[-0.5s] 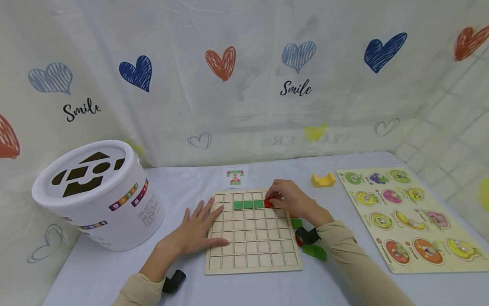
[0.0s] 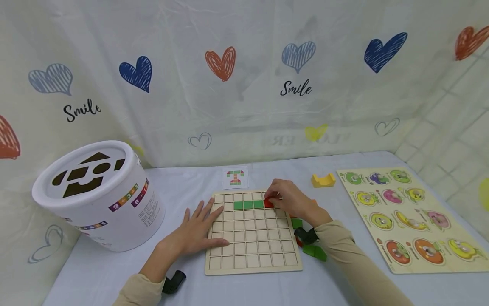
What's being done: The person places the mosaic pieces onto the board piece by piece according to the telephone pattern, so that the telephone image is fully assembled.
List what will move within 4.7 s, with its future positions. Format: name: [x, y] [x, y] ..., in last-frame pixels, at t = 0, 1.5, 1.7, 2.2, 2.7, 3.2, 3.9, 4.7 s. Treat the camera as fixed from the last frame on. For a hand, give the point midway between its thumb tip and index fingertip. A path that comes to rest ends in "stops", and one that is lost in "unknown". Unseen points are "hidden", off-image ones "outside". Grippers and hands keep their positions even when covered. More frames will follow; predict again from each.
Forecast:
red quarter-circle mosaic tile: [267, 201] [229, 205] stops
right hand: [274, 203] [234, 206] [234, 205] [232, 207] [232, 207] [232, 210] [248, 205] [324, 219]

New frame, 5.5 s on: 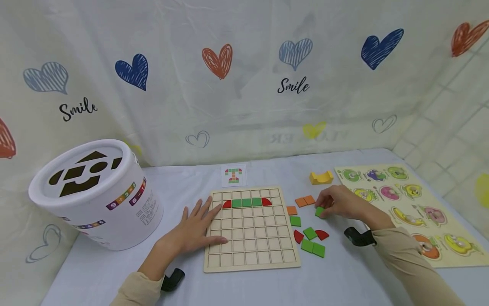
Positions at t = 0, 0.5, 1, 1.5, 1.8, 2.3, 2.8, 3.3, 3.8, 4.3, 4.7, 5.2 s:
green square mosaic tile: [319, 212] [319, 213] [285, 201] [269, 210] stops
right hand: [325, 215] [324, 215] [291, 202] [273, 209] [273, 210] [272, 210] [273, 211] [285, 215] [299, 224] [301, 226] [303, 226] [296, 220]

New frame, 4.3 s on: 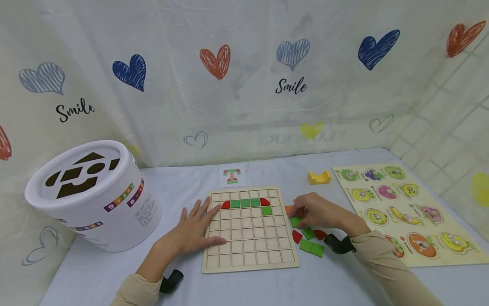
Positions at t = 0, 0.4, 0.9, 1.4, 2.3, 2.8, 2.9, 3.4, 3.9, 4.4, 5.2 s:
green square mosaic tile: [296, 222] [297, 222] [289, 218] [242, 215] [226, 214] stops
right hand: [299, 226] [301, 226] [294, 220] [248, 217] [228, 212] [229, 213] [229, 213] [229, 213] [230, 214] [258, 208] [293, 213]

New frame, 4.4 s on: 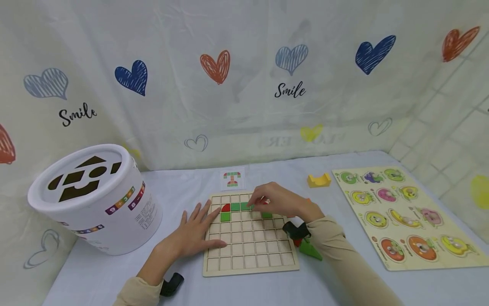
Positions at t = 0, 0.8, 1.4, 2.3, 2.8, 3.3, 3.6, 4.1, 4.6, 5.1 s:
orange square mosaic tile: [290, 212] [290, 213] [290, 212] [282, 205] [248, 207] [246, 215] stops
right hand: [258, 210] [293, 215] [293, 214] [288, 207] [254, 208] [249, 215] stops

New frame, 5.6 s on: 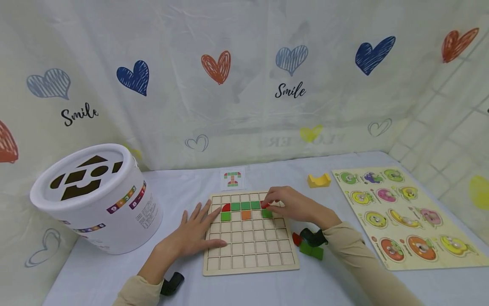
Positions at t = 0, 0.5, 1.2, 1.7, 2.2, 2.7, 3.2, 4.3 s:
orange square mosaic tile: [300, 204] [300, 204] [298, 205] [298, 205] [298, 204] [276, 201] [247, 214] [247, 225]
right hand: [272, 211] [302, 208] [303, 208] [303, 207] [304, 206] [282, 204] [251, 220] [250, 225]

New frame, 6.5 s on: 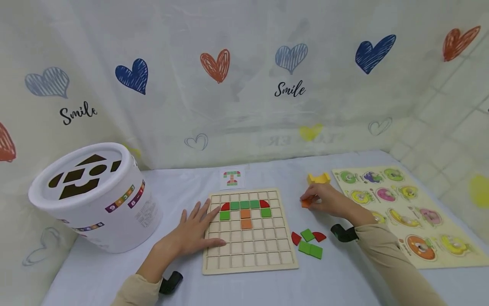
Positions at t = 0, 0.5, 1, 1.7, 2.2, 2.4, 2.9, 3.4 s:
orange square mosaic tile: [306, 203] [306, 203] [306, 203] [307, 203] [301, 203] [293, 199] [264, 204] [247, 231]
right hand: [311, 206] [313, 206] [313, 206] [314, 206] [305, 205] [298, 200] [272, 212] [251, 233]

